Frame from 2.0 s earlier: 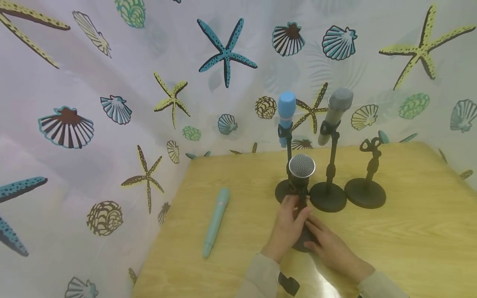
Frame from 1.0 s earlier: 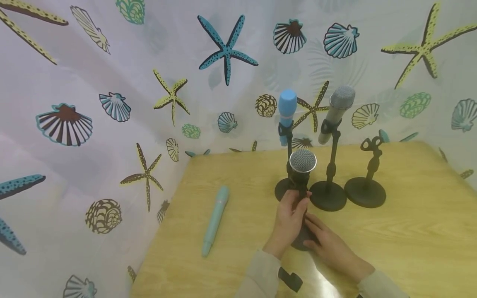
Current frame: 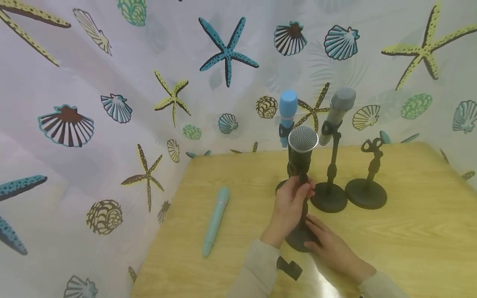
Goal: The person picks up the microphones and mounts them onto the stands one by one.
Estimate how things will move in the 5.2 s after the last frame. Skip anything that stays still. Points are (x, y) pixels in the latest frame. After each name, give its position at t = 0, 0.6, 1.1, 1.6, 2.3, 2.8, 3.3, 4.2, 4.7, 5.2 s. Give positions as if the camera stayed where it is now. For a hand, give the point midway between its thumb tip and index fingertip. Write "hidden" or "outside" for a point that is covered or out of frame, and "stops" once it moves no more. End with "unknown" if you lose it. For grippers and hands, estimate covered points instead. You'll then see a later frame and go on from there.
left hand: (309, 181) (309, 178) (309, 178) (309, 178) (309, 178) (308, 183) (308, 202) (306, 202) (308, 204) (303, 217)
right hand: (304, 228) (297, 220) (298, 207) (301, 204) (302, 205) (301, 206) (301, 212) (302, 227) stops

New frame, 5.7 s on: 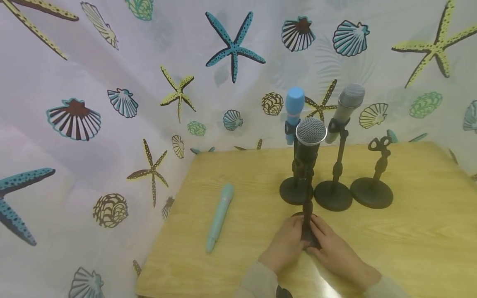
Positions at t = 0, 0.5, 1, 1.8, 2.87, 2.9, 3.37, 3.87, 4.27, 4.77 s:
black microphone with silver mesh head: (309, 142) (299, 140) (280, 138) (256, 130) (251, 124) stops
black round-base microphone stand: (308, 207) (301, 205) (286, 196) (267, 186) (262, 180) stops
black round-base microphone stand: (378, 173) (378, 173) (378, 173) (378, 173) (378, 173) (378, 173) (377, 174) (381, 179) (383, 189) (373, 204)
left hand: (305, 226) (298, 225) (284, 220) (267, 211) (263, 205) (263, 205) (295, 210) (332, 216) (336, 217) (336, 222)
right hand: (306, 229) (301, 227) (290, 221) (274, 211) (348, 207) (351, 207) (369, 199) (371, 204) (371, 214) (359, 231)

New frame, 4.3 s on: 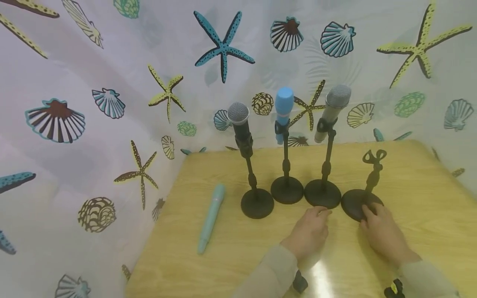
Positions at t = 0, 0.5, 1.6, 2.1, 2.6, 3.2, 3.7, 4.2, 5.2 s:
black round-base microphone stand: (370, 186) (360, 202) (308, 206) (300, 205) (298, 208) stops
mint green microphone: (212, 218) (212, 218) (212, 218) (212, 218) (212, 218) (212, 218) (212, 212) (220, 205) (269, 181)
left hand: (325, 215) (325, 220) (306, 223) (298, 223) (283, 218) (230, 200) (219, 205) (224, 198) (272, 182)
right hand: (358, 211) (347, 228) (310, 226) (303, 220) (298, 223) stops

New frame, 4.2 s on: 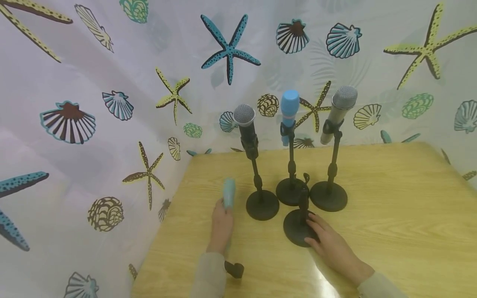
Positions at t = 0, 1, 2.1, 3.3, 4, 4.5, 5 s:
mint green microphone: (227, 205) (276, 181) (303, 167) (302, 173) stops
left hand: (229, 199) (277, 183) (303, 165) (303, 176) (304, 206) (307, 199) (307, 201)

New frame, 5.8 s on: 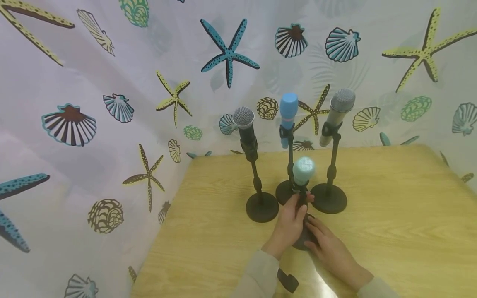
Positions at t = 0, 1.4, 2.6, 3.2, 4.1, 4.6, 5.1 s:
mint green microphone: (302, 175) (302, 174) (301, 146) stops
left hand: (307, 197) (308, 196) (309, 177) (308, 176) (309, 177) (309, 180) (307, 198)
right hand: (305, 228) (304, 228) (304, 225) (299, 200) (300, 202) (299, 201) (298, 210)

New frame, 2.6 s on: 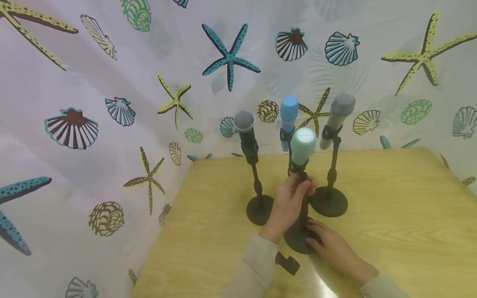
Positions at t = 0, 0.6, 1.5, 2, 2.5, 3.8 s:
left hand: (309, 180) (308, 179) (309, 180) (310, 183) (308, 201) unknown
right hand: (305, 228) (299, 203) (300, 204) (300, 204) (299, 213) unknown

